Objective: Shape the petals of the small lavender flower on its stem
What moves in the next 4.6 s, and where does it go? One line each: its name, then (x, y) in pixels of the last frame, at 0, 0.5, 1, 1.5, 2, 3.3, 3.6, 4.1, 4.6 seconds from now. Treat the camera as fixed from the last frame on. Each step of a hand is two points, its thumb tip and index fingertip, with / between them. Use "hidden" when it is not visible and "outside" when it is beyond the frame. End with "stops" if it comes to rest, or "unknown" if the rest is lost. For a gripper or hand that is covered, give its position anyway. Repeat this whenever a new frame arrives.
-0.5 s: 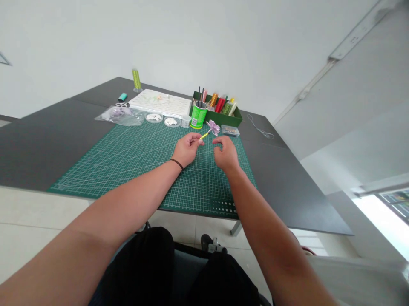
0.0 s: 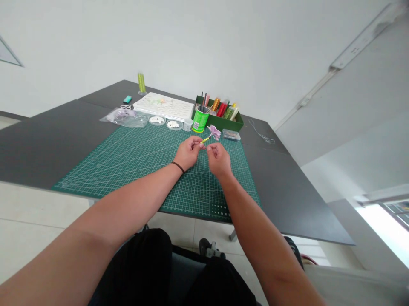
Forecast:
lavender flower on a green-wrapped stem: (212, 134) (212, 135) (215, 138) (215, 140) (216, 140) (217, 139) stops
left hand: (201, 145)/(202, 143) (203, 146)/(202, 145) (203, 146)/(206, 144) (204, 146)/(206, 147) (205, 147)/(207, 145) (207, 147)/(210, 147) stops

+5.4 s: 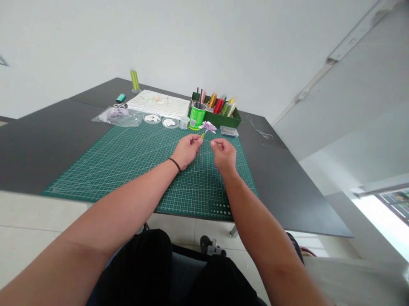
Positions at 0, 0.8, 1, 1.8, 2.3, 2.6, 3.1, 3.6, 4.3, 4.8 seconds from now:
lavender flower on a green-wrapped stem: (206, 129) (188, 119) (189, 119) (201, 126) (206, 126) (208, 127) (210, 128) (211, 129) (211, 128) (209, 126)
left hand: (202, 140)/(203, 140) (187, 130)/(188, 134) (189, 131)/(190, 134) (199, 137)/(199, 138) (199, 137)/(204, 139) (203, 137)/(205, 141) (205, 139)/(205, 142) (207, 140)/(205, 142) stops
right hand: (211, 142)/(211, 144) (250, 144)/(249, 144) (263, 146)/(266, 141) (206, 142)/(206, 145) (211, 139)/(210, 143) (212, 138)/(211, 142) (212, 138)/(210, 142) stops

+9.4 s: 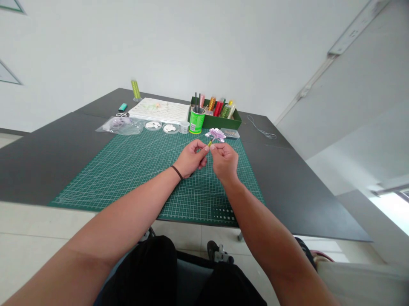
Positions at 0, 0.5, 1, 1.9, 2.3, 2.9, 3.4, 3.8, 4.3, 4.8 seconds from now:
left hand: (213, 147)/(205, 150) (212, 145)/(210, 145) stops

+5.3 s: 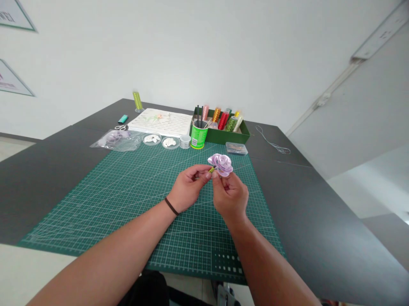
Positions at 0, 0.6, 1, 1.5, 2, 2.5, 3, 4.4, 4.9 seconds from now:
lavender flower on a green-wrapped stem: (219, 166) (207, 156) (187, 147) (188, 148) (205, 155) (207, 157) (210, 159) stops
left hand: (214, 175)/(212, 169) (208, 168)/(204, 166) (191, 159)/(187, 158) (194, 159)/(189, 159) (208, 170)/(202, 166) (204, 166)/(202, 167) (209, 170)/(205, 168) (208, 170)/(210, 176) (212, 176)/(209, 177)
right hand: (216, 174)/(217, 187) (215, 171)/(212, 174) (241, 161)/(241, 164) (252, 159)/(254, 154) (207, 171)/(207, 174) (214, 170)/(211, 172) (217, 169)/(214, 172) stops

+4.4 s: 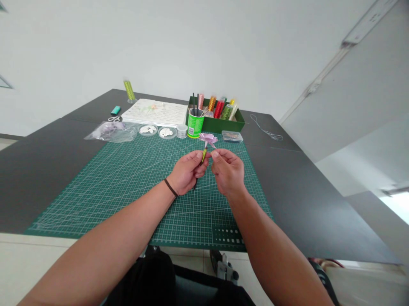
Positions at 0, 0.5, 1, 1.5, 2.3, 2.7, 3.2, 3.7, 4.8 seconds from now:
lavender flower on a green-wrapped stem: (207, 141) (206, 143) (210, 144) (211, 144) (214, 146) (216, 145) (212, 144) (214, 145) (214, 147)
left hand: (207, 152)/(208, 159) (210, 157)/(207, 159) stops

